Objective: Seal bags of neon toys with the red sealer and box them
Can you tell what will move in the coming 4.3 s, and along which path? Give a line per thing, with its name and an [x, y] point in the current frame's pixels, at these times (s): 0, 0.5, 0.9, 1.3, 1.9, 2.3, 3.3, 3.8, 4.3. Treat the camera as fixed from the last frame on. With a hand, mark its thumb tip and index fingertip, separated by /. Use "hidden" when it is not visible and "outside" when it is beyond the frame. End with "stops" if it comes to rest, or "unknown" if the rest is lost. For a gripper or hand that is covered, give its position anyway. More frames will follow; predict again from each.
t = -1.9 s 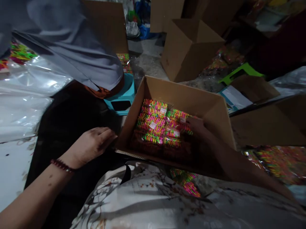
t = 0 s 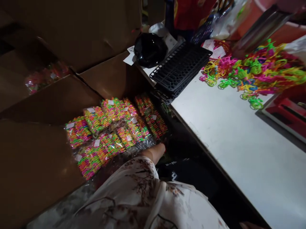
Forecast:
clear bag of neon toys: [157, 125] [152, 136] [143, 158] hidden hidden hidden [287, 215] [292, 202] [301, 202]

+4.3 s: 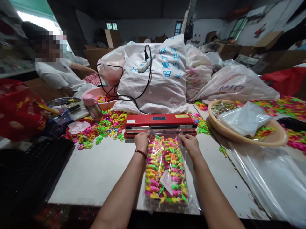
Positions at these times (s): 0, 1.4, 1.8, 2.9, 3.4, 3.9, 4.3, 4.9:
clear bag of neon toys: [166, 169] [167, 161] [167, 164] hidden hidden hidden hidden [218, 188]
left hand: [150, 135]/[148, 137] [152, 125]/[152, 125] [160, 116]/[159, 117] unknown
right hand: [179, 133]/[180, 138] [169, 130]/[170, 131] [169, 130]/[170, 131] unknown

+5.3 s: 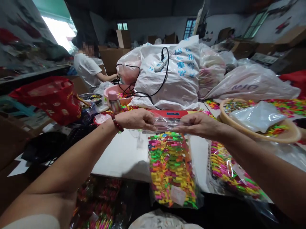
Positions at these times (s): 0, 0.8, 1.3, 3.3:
clear bag of neon toys: [171, 167] [175, 157] [177, 166] [181, 149]
left hand: [157, 131]/[148, 130] [167, 123]/[161, 132] [169, 132]/[166, 134] [161, 126]/[162, 127]
right hand: [175, 129]/[187, 133] [187, 124]/[189, 125] [187, 134]/[185, 131] [189, 126]/[192, 128]

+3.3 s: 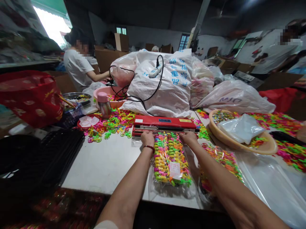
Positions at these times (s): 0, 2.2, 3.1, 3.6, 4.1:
clear bag of neon toys: [171, 159] hidden [90, 167] stops
left hand: [152, 133]/[152, 134] outside unknown

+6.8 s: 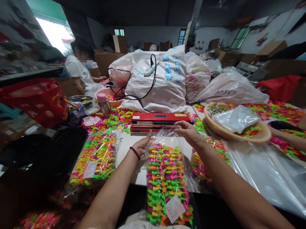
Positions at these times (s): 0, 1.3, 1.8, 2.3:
clear bag of neon toys: [166, 181] [165, 163] [165, 157] [166, 154]
left hand: [157, 135]/[159, 142] [152, 128]/[152, 131] [147, 126]/[147, 130] [150, 128]/[149, 131]
right hand: [175, 130]/[176, 124] [172, 132]/[172, 132] unknown

